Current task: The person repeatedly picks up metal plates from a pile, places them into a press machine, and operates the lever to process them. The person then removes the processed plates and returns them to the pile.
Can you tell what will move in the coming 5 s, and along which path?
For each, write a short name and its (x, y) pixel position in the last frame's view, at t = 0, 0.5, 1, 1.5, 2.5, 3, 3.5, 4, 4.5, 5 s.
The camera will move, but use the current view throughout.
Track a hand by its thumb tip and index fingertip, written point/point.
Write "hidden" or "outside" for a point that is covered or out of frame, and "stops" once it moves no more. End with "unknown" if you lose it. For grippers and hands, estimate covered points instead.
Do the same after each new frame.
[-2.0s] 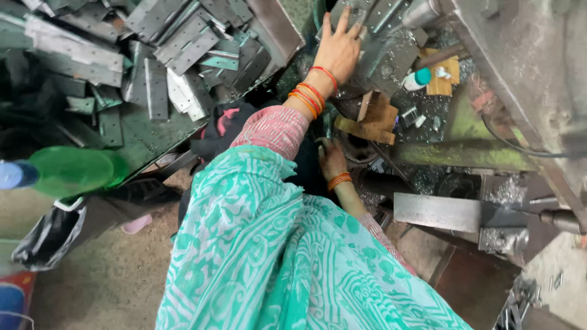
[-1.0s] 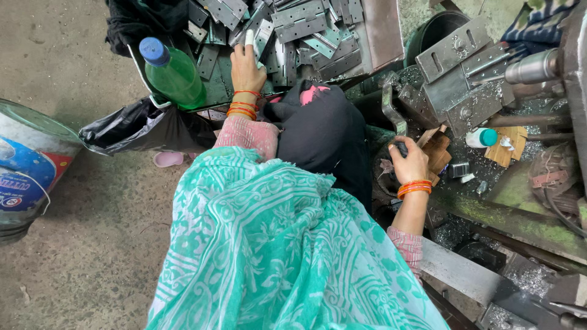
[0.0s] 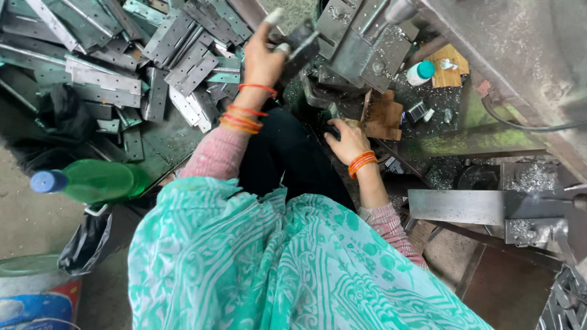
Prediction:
bent metal lever with black grip: (330, 108) (331, 110) (323, 131) (324, 120) (324, 130) (320, 132) (325, 118) (322, 130) (325, 111) (321, 112)
steel hinge plate: (299, 50) (350, 51) (353, 45) (357, 33) (358, 33) (360, 28) (363, 24) (366, 21) (350, 39) (344, 56)
left hand: (282, 51)/(275, 15) (339, 91)/(336, 69) (345, 72)/(345, 58) (351, 59)/(351, 42) (349, 60)/(350, 41) (349, 54)/(350, 44) (351, 55)/(355, 35) (357, 43)/(358, 22) (333, 76)/(330, 71) (335, 73)/(337, 64)
right hand: (327, 134)/(331, 121) (324, 138)/(327, 123) (317, 155)/(319, 144) (325, 143)/(327, 134) (317, 151)/(317, 142) (315, 155)/(312, 147) (329, 144)/(325, 134) (318, 153)/(313, 145) (326, 134)/(320, 126) (320, 130)/(323, 117)

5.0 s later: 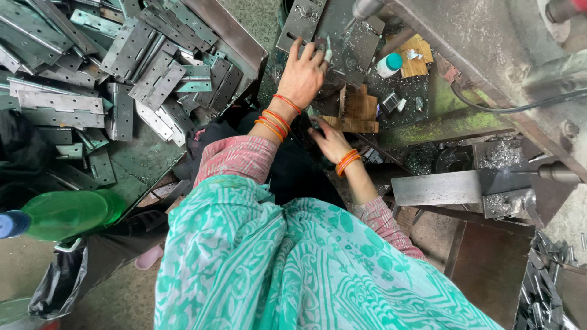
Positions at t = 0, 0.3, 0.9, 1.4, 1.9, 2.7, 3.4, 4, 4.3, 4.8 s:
bent metal lever with black grip: (310, 111) (317, 112) (317, 112) (317, 119) (317, 115) (316, 117) (316, 114) (314, 119) (300, 106) (297, 103)
steel hinge plate: (328, 53) (333, 47) (335, 51) (341, 45) (341, 40) (345, 26) (349, 14) (351, 9) (343, 1) (343, 1)
left hand: (320, 70)/(321, 61) (331, 54)/(329, 46) (325, 86)/(322, 61) (327, 77)/(326, 59) (327, 64)/(327, 45) (328, 53)/(332, 38) (335, 52)/(335, 30) (318, 49)/(313, 30) (211, 77)/(198, 62) (167, 103)/(139, 86)
right hand: (311, 129)/(312, 115) (354, 97)/(364, 85) (329, 92)/(331, 67) (316, 149)/(317, 137) (316, 142)/(316, 129) (321, 141)/(319, 128) (322, 140)/(319, 131) (319, 143)/(314, 132) (316, 125)/(313, 116) (314, 124)/(312, 113)

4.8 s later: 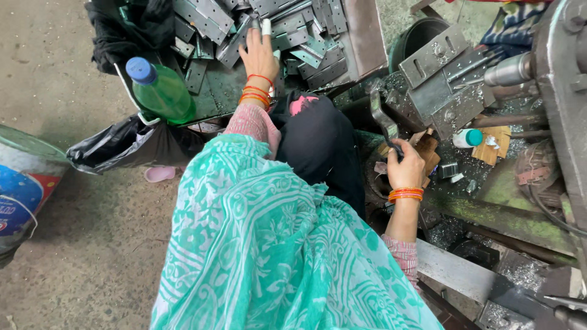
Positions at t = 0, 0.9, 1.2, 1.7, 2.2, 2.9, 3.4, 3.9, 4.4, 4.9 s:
bent metal lever with black grip: (387, 124) (406, 127) (415, 134) (416, 131) (381, 144) (378, 149) (379, 145) (391, 135) (387, 140) (375, 150)
steel hinge plate: hidden (329, 33) (455, 93) (447, 95) (450, 92) (458, 89) (466, 81) (464, 79) (470, 78) (475, 79)
left hand: (273, 54)/(265, 26) (322, 42)/(336, 17) (431, 115)/(449, 111) (416, 104)/(440, 91) (424, 107)/(433, 95) (429, 101)/(441, 87) (436, 97)/(451, 84) (431, 101)/(447, 85) (442, 95)/(457, 78) (440, 96)/(450, 82)
right hand: (392, 149)/(395, 139) (395, 149)/(398, 141) (396, 153)/(402, 144) (391, 154)/(402, 138) (360, 165)/(369, 155) (358, 171)/(362, 162) (367, 164)/(367, 162) (384, 159)/(386, 151) (379, 160)/(378, 154) (359, 169)/(360, 160)

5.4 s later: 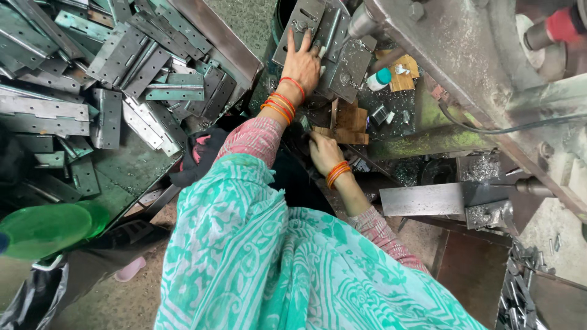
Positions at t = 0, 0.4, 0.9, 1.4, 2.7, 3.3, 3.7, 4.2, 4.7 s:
bent metal lever with black grip: (305, 121) (303, 122) (313, 123) (322, 125) (313, 126) (305, 137) (300, 141) (306, 127) (300, 139)
steel hinge plate: (332, 32) (316, 65) (327, 73) (355, 81) (335, 55) (331, 51) (331, 42) (333, 42) (330, 38)
left hand: (322, 67)/(320, 49) (303, 94)/(300, 84) (322, 80)/(322, 69) (315, 69)/(315, 47) (326, 81)/(328, 61) (316, 75)/(319, 59) (319, 69)/(322, 54) (324, 77)/(319, 62) (327, 67)/(324, 44)
right hand: (311, 142)/(309, 135) (309, 139)/(303, 134) (320, 133)/(320, 122) (366, 104)/(376, 94) (312, 148)/(316, 138) (297, 163)/(301, 150) (296, 164)/(299, 156) (308, 153)/(305, 144) (298, 164)/(295, 159)

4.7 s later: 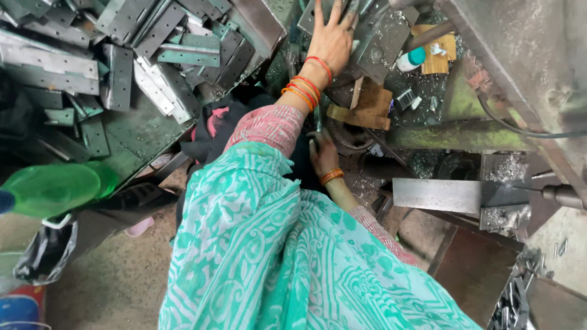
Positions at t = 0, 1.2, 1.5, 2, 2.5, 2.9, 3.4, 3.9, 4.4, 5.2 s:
bent metal lever with black grip: (317, 119) (305, 99) (311, 96) (322, 94) (327, 96) (322, 108) (323, 102) (317, 115) (311, 122) (313, 124)
steel hinge plate: hidden hidden (156, 82) (265, 28) (348, 37) (353, 31) (353, 27) (350, 24) (353, 24) (357, 21)
left hand: (357, 44)/(356, 17) (178, 95)/(158, 64) (166, 90)/(157, 70) (265, 57)/(286, 37) (326, 72)/(337, 59) (329, 66)/(350, 52) (342, 58)/(341, 37) (338, 48)/(338, 42) (340, 42)/(342, 36) (349, 38)/(344, 30)
right hand: (311, 145)/(309, 139) (320, 122)/(322, 112) (324, 120)/(325, 110) (323, 120)/(326, 109) (323, 119)/(327, 106) (315, 135)/(324, 119) (323, 126)/(329, 116) (310, 143)/(317, 132) (301, 144)/(307, 134) (301, 147)/(307, 138)

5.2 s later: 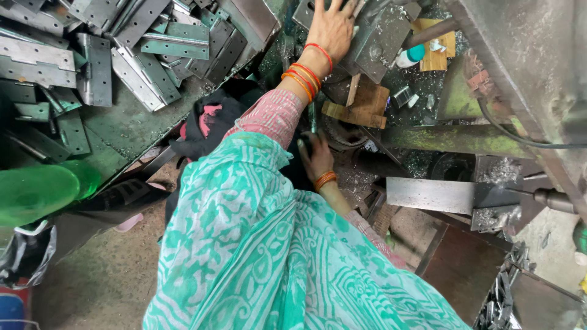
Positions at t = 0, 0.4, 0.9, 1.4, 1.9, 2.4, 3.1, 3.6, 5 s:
bent metal lever with black grip: (313, 117) (315, 101) (320, 96) (324, 103) (324, 103) (322, 95) (323, 99) (323, 97) (309, 96)
steel hinge plate: (362, 7) outside (342, 34) (354, 43) (348, 43) (352, 20) (356, 20) (362, 9) outside
left hand: (353, 25)/(347, 16) (350, 26)/(349, 3) (329, 68)/(327, 48) (349, 53)/(344, 43) (333, 38)/(330, 9) (337, 57)/(339, 30) (340, 40)/(343, 29) (347, 29)/(348, 20) (317, 20)/(316, 5)
right hand: (301, 142)/(306, 132) (314, 125)/(317, 119) (317, 111)/(324, 108) (342, 102)/(354, 86) (358, 75)/(363, 59) (323, 119)/(331, 99) (317, 123)/(323, 113) (320, 124)/(324, 114) (309, 124)/(312, 113)

